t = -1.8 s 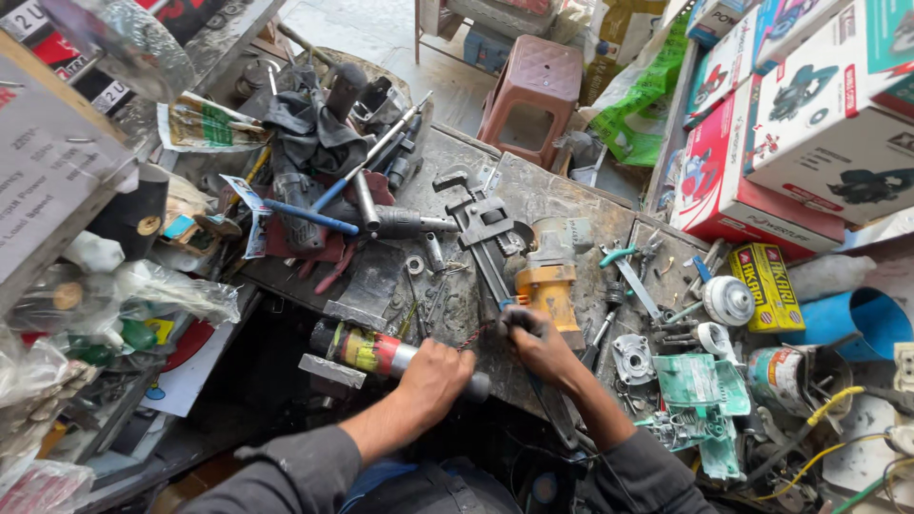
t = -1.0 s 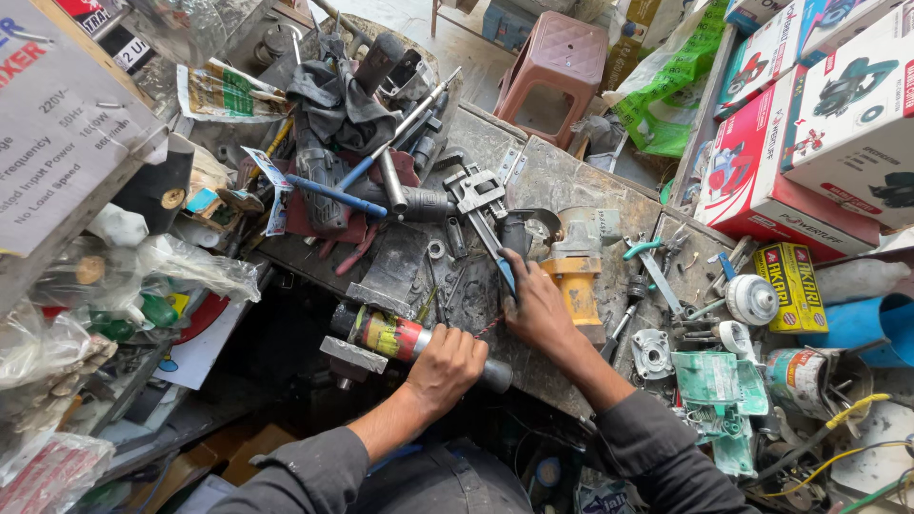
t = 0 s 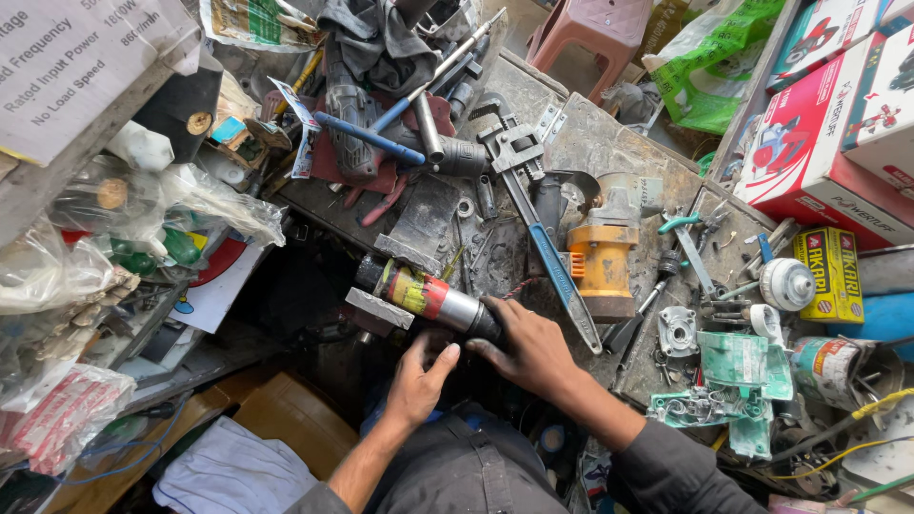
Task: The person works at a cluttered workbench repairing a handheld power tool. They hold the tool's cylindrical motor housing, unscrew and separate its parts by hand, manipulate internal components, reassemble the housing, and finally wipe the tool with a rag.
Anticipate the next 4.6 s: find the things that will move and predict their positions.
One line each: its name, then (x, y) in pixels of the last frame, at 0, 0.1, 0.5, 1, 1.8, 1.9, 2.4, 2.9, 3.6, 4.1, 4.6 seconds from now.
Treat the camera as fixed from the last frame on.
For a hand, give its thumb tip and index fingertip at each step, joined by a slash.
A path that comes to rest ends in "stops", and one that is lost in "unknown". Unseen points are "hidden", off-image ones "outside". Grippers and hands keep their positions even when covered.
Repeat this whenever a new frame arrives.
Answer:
dark ribbed metal tool barrel: (490, 324) (495, 325) (507, 336) stops
left hand: (455, 347)/(455, 340) (460, 341)/(464, 332) (481, 333)/(481, 322) (482, 331)/(479, 317) (482, 333)/(480, 321) (482, 334)/(479, 321) stops
right hand: (479, 342)/(490, 297) (495, 324)/(496, 305) (499, 356)/(514, 324) (516, 355)/(524, 330) (512, 361)/(523, 329) (520, 344)/(514, 327) (517, 341)/(510, 330) (517, 352)/(516, 333) (521, 344)/(510, 340) (515, 359)/(523, 330) (521, 342)/(514, 342)

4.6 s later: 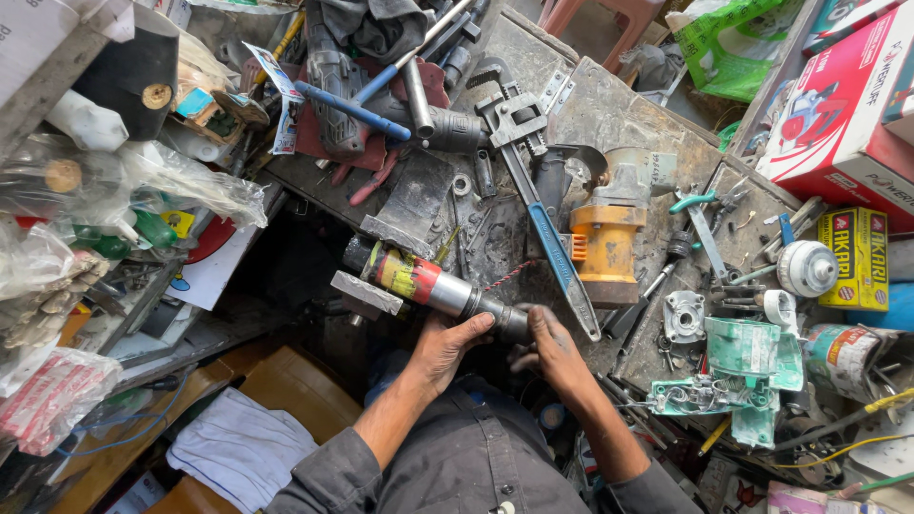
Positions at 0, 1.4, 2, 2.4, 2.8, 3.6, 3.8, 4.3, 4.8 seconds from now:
dark ribbed metal tool barrel: (504, 318) (511, 323) (521, 346) (547, 376) (546, 380) (534, 376) (532, 376) (530, 372) (495, 334)
left hand: (486, 319)/(484, 304) (495, 319)/(494, 302) (538, 374)/(533, 323) (553, 407)/(563, 348) (548, 408)/(561, 352) (526, 400)/(548, 351) (528, 399)/(547, 352) (538, 402)/(540, 346) (504, 356)/(500, 304)
right hand: (521, 323)/(515, 323) (508, 346)/(528, 318) (536, 369)/(537, 328) (569, 392)/(560, 352) (558, 395)/(558, 358) (551, 399)/(552, 376) (549, 397)/(553, 374) (560, 382)/(569, 357) (520, 318)/(505, 301)

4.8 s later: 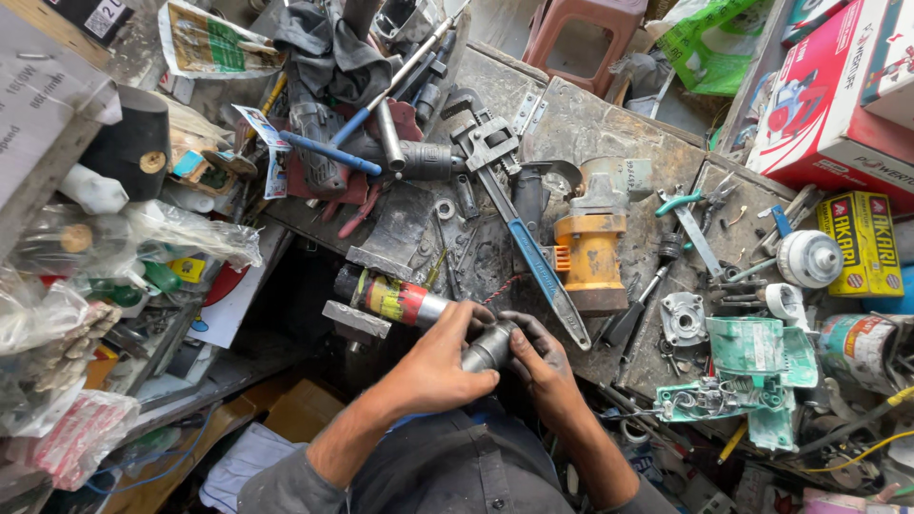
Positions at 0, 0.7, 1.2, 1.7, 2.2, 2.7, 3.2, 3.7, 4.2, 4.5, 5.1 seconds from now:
dark ribbed metal tool barrel: (488, 350) (411, 247) (420, 233) (419, 254) (419, 260) (415, 266) (406, 257) (416, 261) (390, 243) (396, 258) (427, 344)
short black metal sleeve: hidden hidden hidden hidden hidden hidden (454, 243) (459, 260) (459, 252) (475, 268) (527, 316)
left hand: (494, 371)/(489, 320) (421, 234)/(408, 225) (436, 217)/(420, 204) (428, 233)/(419, 227) (421, 245)/(409, 243) (414, 254)/(401, 247) (405, 250)/(393, 247) (412, 263)/(400, 257) (367, 217)/(366, 227) (365, 226)/(370, 240) (431, 289)/(438, 308)
right hand: (513, 333)/(500, 317) (452, 249)/(435, 243) (464, 235)/(443, 230) (458, 240)/(436, 237) (457, 241)/(434, 241) (453, 241)/(428, 241) (474, 241)/(446, 239) (468, 242)/(442, 237) (477, 247)/(461, 241) (482, 283)/(475, 255) (524, 325)/(513, 320)

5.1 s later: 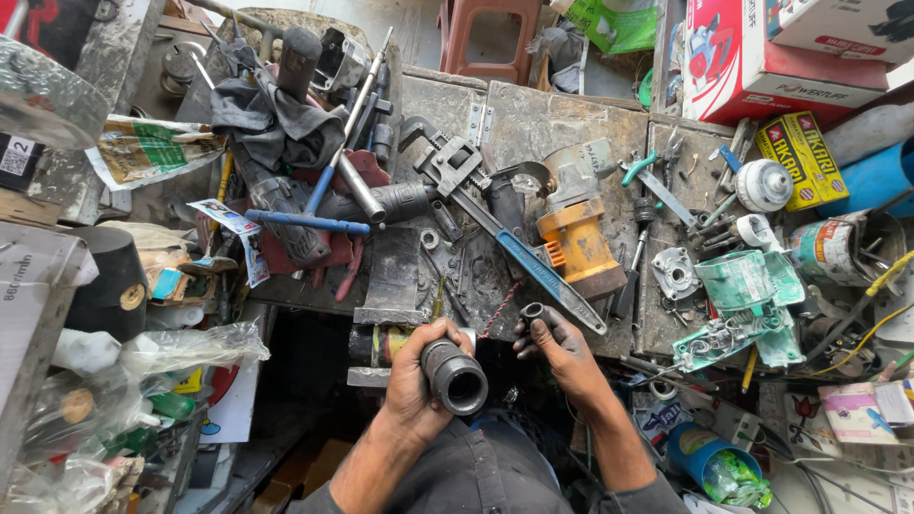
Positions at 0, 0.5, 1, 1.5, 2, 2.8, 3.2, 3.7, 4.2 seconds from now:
dark ribbed metal tool barrel: (453, 376) (449, 370) (465, 370) (459, 378) (457, 377) (420, 387) (415, 393) (419, 392) (424, 393)
short black metal sleeve: (534, 314) (532, 316) (575, 351) (540, 320) stops
dark metal striker rod: hidden hidden hidden hidden hidden hidden (462, 368) (479, 355) (534, 359)
left hand: (439, 321)/(452, 337) (427, 323)/(443, 338) (439, 325)/(455, 341) (440, 331)/(453, 345) (435, 332)/(450, 346) (391, 343)/(408, 352) (382, 351)/(399, 359) (387, 349)/(404, 359) (393, 351)/(410, 360)
right hand: (533, 322)/(519, 320) (525, 327)/(534, 303) (562, 358)/(563, 340) (528, 331)/(546, 303) (572, 342)/(567, 322) (468, 378)/(457, 354) (455, 378)/(440, 360) (483, 360)/(463, 360) (536, 364)/(528, 362)

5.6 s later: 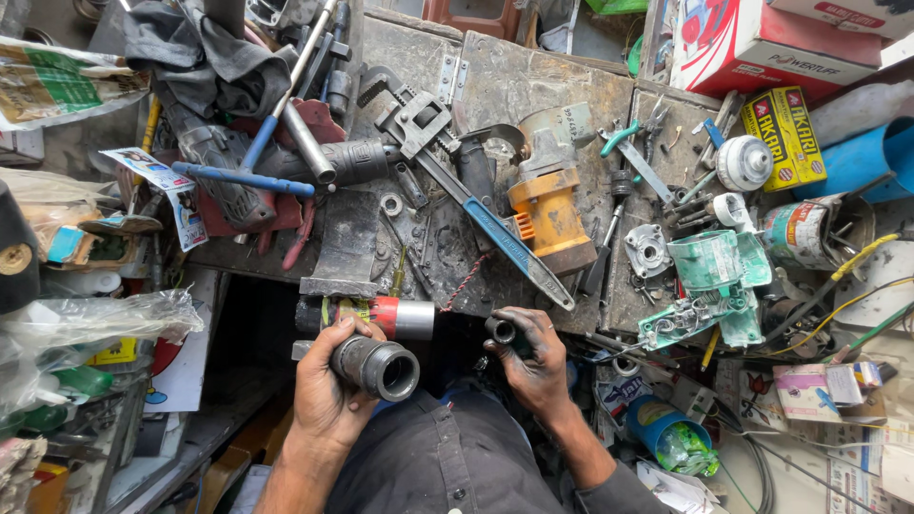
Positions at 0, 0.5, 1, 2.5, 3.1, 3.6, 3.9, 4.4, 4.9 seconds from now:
dark ribbed metal tool barrel: (376, 367) (378, 363) (377, 362) (443, 354) (443, 364) (421, 333) (415, 284) (435, 259) (437, 259)
short black metal sleeve: (506, 333) (527, 309) (517, 308) stops
left hand: (342, 320)/(360, 331) (340, 318)/(358, 328) (342, 317)/(360, 328) (402, 319)/(412, 329) (419, 331)/(416, 342) (409, 306)/(398, 313) (420, 266)/(398, 268) (455, 236)/(426, 231) (455, 222)/(432, 215)
right hand: (489, 341)/(499, 313) (510, 319)/(524, 301) (507, 317)/(517, 303) (470, 392)/(462, 377) (454, 410)/(441, 390) (478, 366)/(473, 336) (475, 328)/(483, 299) (497, 330)/(491, 334) (531, 325)/(508, 340)

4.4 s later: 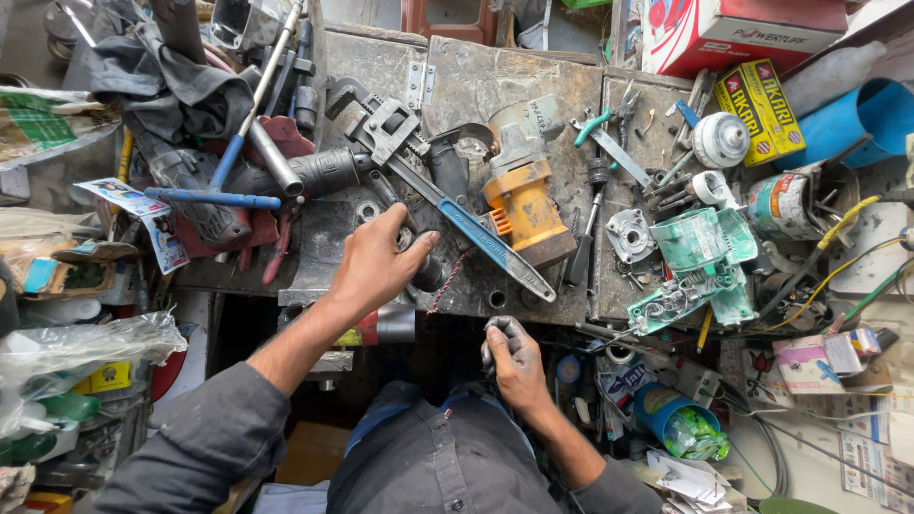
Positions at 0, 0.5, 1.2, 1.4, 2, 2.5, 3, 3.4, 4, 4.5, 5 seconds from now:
dark ribbed metal tool barrel: (417, 261) (424, 262) (423, 263) (422, 263) (424, 258) (413, 243) stops
dark metal striker rod: (494, 347) (505, 351) (509, 350) (510, 345) (508, 347) (533, 312) (431, 343) (415, 344) (429, 342) (445, 337) (437, 324)
left hand: (433, 237)/(405, 235) (438, 223)/(416, 219) (427, 215)/(412, 210) (424, 216)/(411, 210) (415, 225)/(405, 215) (410, 276)/(401, 249) (349, 303)/(328, 276) stops
right hand: (489, 327)/(484, 333) (522, 320)/(500, 337) (527, 327)/(498, 327) (517, 330)/(497, 325) (518, 332)/(509, 328) (515, 307)/(513, 303) (427, 359)/(414, 327) (405, 360)/(382, 338) (417, 353)/(410, 337) (429, 344)/(426, 327) (432, 340)/(429, 326)

